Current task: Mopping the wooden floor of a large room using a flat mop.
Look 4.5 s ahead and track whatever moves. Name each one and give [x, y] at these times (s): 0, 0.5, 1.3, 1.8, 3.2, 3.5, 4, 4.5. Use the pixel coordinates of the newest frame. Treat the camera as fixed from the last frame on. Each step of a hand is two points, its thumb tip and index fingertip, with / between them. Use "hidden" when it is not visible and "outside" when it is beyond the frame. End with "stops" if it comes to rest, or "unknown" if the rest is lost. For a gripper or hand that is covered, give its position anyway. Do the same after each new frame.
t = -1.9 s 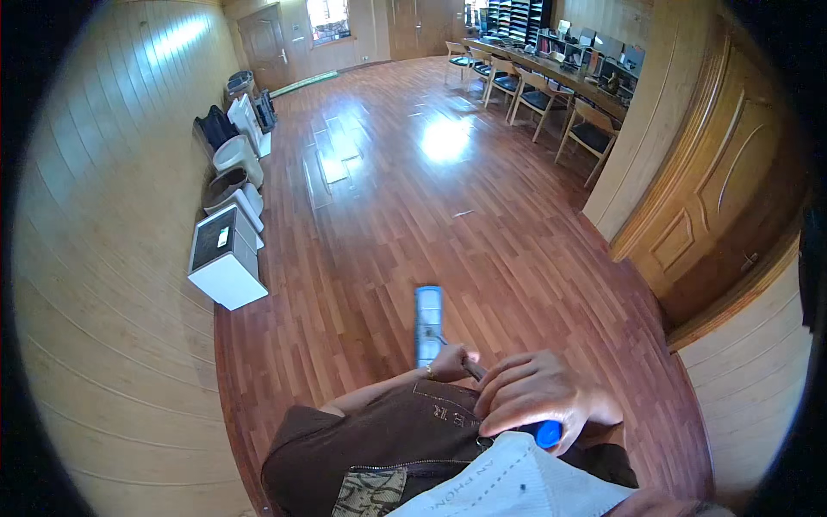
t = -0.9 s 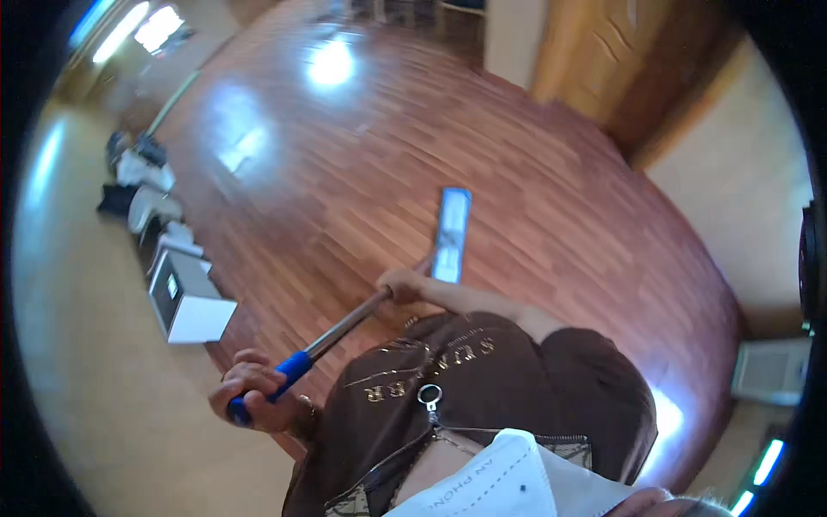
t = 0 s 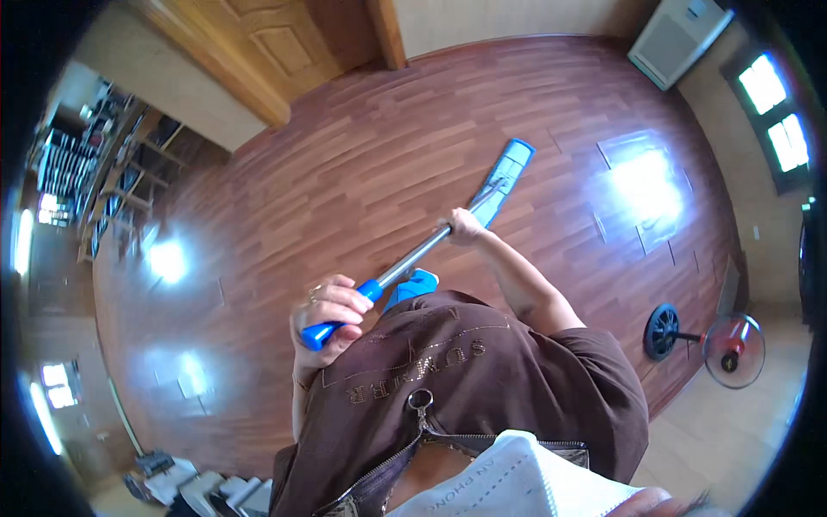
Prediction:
blue flat mop with metal handle: [499, 185] [542, 241] [511, 190] [421, 91] [384, 161] [377, 113] [432, 87] [494, 135]
left hand: [364, 335]/[358, 321] [411, 248]/[413, 238] [363, 170]/[357, 174] [383, 159]/[371, 159] [531, 185]/[508, 195] [444, 156]/[439, 157] [445, 125]/[439, 126] [431, 139]/[429, 147]
right hand: [440, 236]/[441, 232] [507, 248]/[511, 250] [476, 217]/[478, 213] [415, 160]/[424, 150] [415, 235]/[409, 236] [385, 180]/[381, 172] [417, 149]/[414, 145] [458, 180]/[453, 182]

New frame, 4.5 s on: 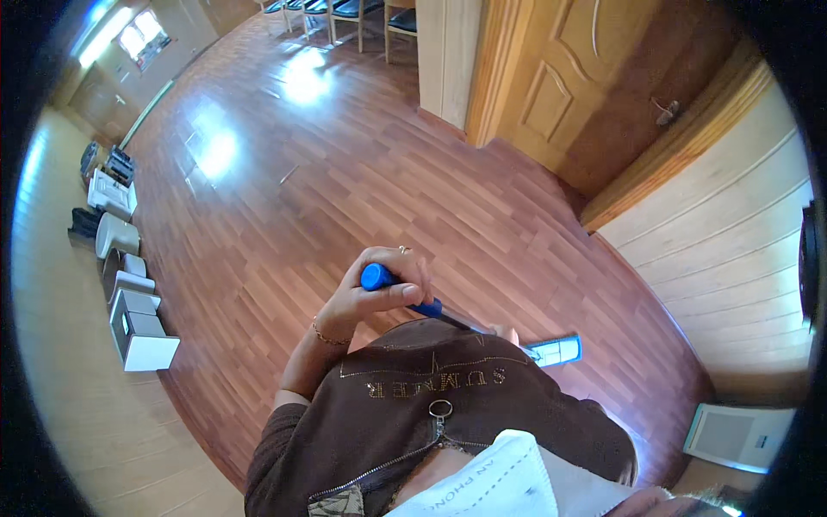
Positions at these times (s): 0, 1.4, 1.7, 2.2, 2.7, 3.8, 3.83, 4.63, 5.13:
blue flat mop with metal handle: [535, 354] [364, 175] [315, 226] [292, 373] [300, 317] [387, 174] [386, 173] [295, 207] [297, 216]
left hand: [417, 299]/[415, 299] [347, 295]/[337, 294] [344, 354]/[334, 363] [454, 488]/[405, 489] [404, 462]/[370, 462] [372, 247]/[360, 248] [375, 245]/[363, 245] [389, 198]/[378, 189] [393, 215]/[389, 211]
right hand: [483, 331]/[480, 326] [368, 234]/[370, 230] [341, 290]/[339, 287] [359, 416]/[351, 404] [344, 365]/[341, 359] [380, 220]/[387, 215] [378, 219]/[385, 214] [409, 166]/[378, 127] [410, 165]/[427, 171]

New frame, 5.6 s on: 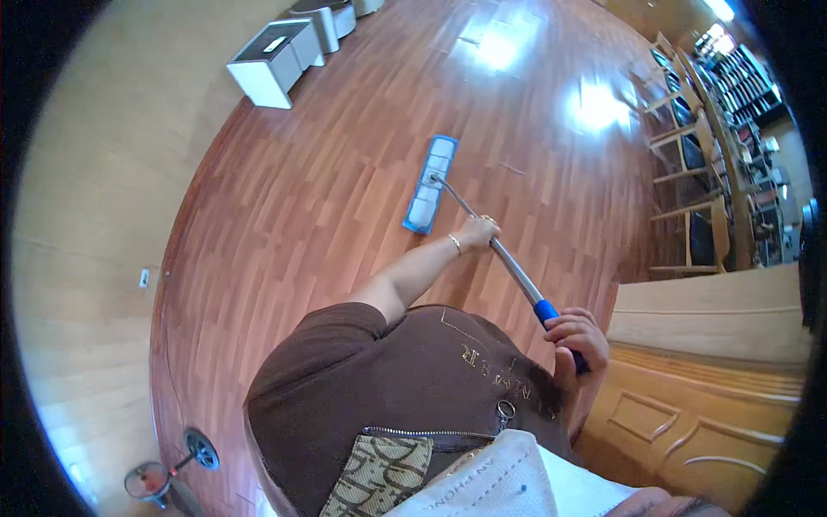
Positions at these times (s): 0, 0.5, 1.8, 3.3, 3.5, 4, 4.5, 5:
blue flat mop with metal handle: [433, 181] [317, 224] [373, 164] [433, 286] [421, 264] [375, 192] [265, 145] [158, 234]
left hand: [493, 247]/[489, 242] [414, 239]/[395, 242] [431, 251]/[420, 247] [413, 422]/[412, 414] [418, 395]/[417, 390] [420, 291]/[418, 282] [361, 227]/[358, 223] [298, 237]/[290, 244]
right hand: [556, 348]/[561, 344] [505, 316]/[508, 305] [488, 375]/[494, 368] outside outside [315, 412]/[338, 407] [263, 335]/[286, 331] [240, 333]/[268, 307]

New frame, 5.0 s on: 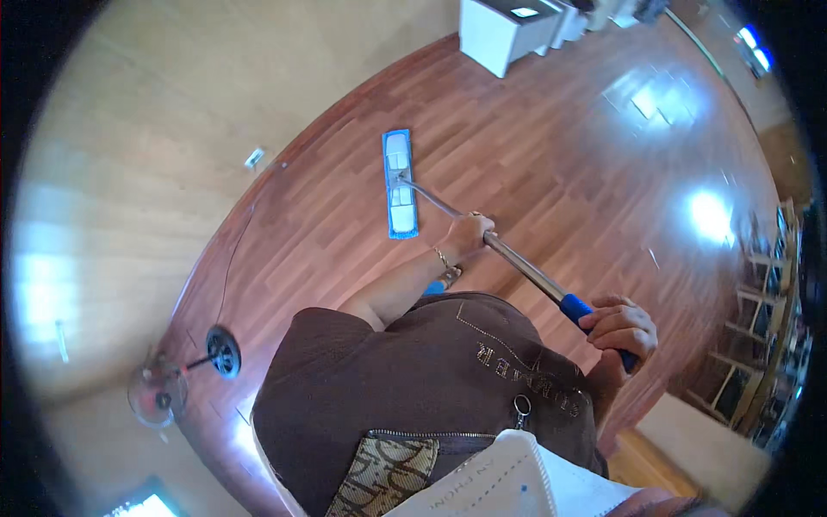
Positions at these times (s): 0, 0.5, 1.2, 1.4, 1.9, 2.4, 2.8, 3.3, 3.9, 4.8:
blue flat mop with metal handle: [401, 181] [315, 297] [370, 259] [419, 218] [512, 196] [430, 116] [327, 139] [254, 237] [269, 300] [409, 94]
left hand: [493, 238]/[482, 238] [403, 294]/[393, 291] [464, 279]/[452, 278] [503, 271]/[493, 271] [556, 293]/[557, 290] [502, 192]/[500, 195] [428, 185]/[427, 184] [335, 238]/[333, 242] [344, 280]/[340, 278] [460, 151]/[449, 150]
right hand: [601, 351]/[600, 339] [505, 357]/[498, 347] [585, 390]/[588, 368] [597, 432]/[607, 399] [597, 463]/[610, 448] [521, 272]/[532, 277] [466, 239]/[476, 231] [369, 256]/[364, 249] [374, 235]/[375, 237] [549, 168]/[553, 172]

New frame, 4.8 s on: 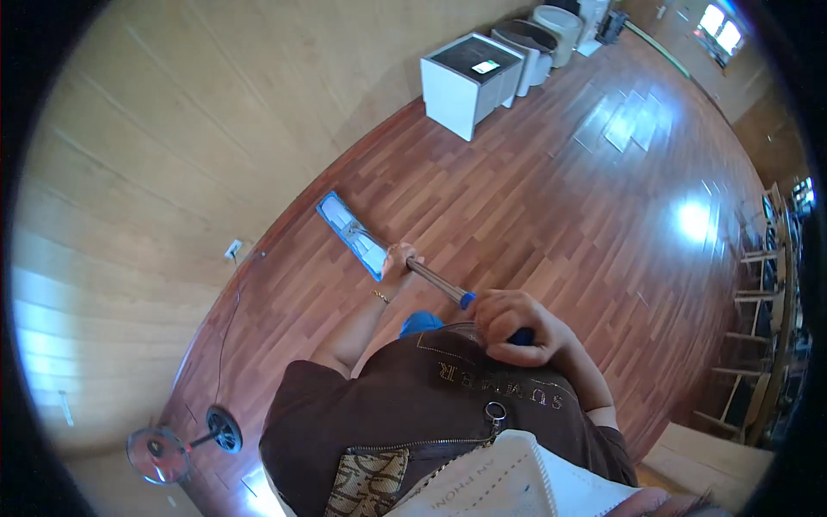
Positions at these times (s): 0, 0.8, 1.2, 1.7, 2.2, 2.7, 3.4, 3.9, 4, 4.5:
blue flat mop with metal handle: [355, 233] [445, 165] [521, 182] [518, 136] [529, 128] [537, 169] [552, 172] [596, 235] [597, 256] [570, 378]
left hand: [422, 262]/[410, 262] [486, 233]/[475, 230] [523, 266]/[524, 262] [492, 207]/[495, 186] [496, 188]/[494, 157] [463, 177]/[467, 171] [438, 165]/[443, 147] [477, 99]/[479, 111] [492, 94]/[494, 109] [580, 135]/[580, 146]
right hand: [492, 353]/[498, 349] [537, 314]/[548, 300] [563, 370]/[576, 353] [499, 200]/[513, 196] [461, 178]/[464, 170] [452, 203]/[456, 193] [468, 194]/[471, 193] [511, 205]/[515, 209] [518, 213]/[521, 216] [532, 286]/[532, 291]

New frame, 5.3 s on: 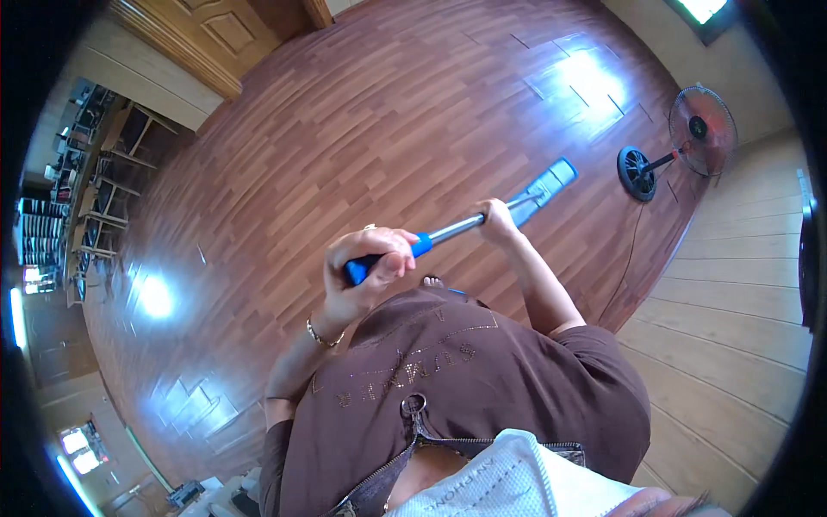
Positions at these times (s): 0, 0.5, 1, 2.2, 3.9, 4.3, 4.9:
blue flat mop with metal handle: [535, 195] [489, 243] [328, 331] [293, 338] [221, 318] [217, 312] [223, 388]
left hand: [401, 262]/[402, 262] [339, 345]/[340, 345] outside [367, 468]/[353, 471] [328, 260]/[324, 265] [305, 260]/[303, 262] [276, 325]/[276, 325]
right hand: [472, 225]/[476, 223] [435, 270]/[439, 267] [357, 372]/[356, 368] [334, 359]/[338, 345] [261, 350]/[273, 300] [274, 326]/[289, 315] [256, 340]/[263, 333]

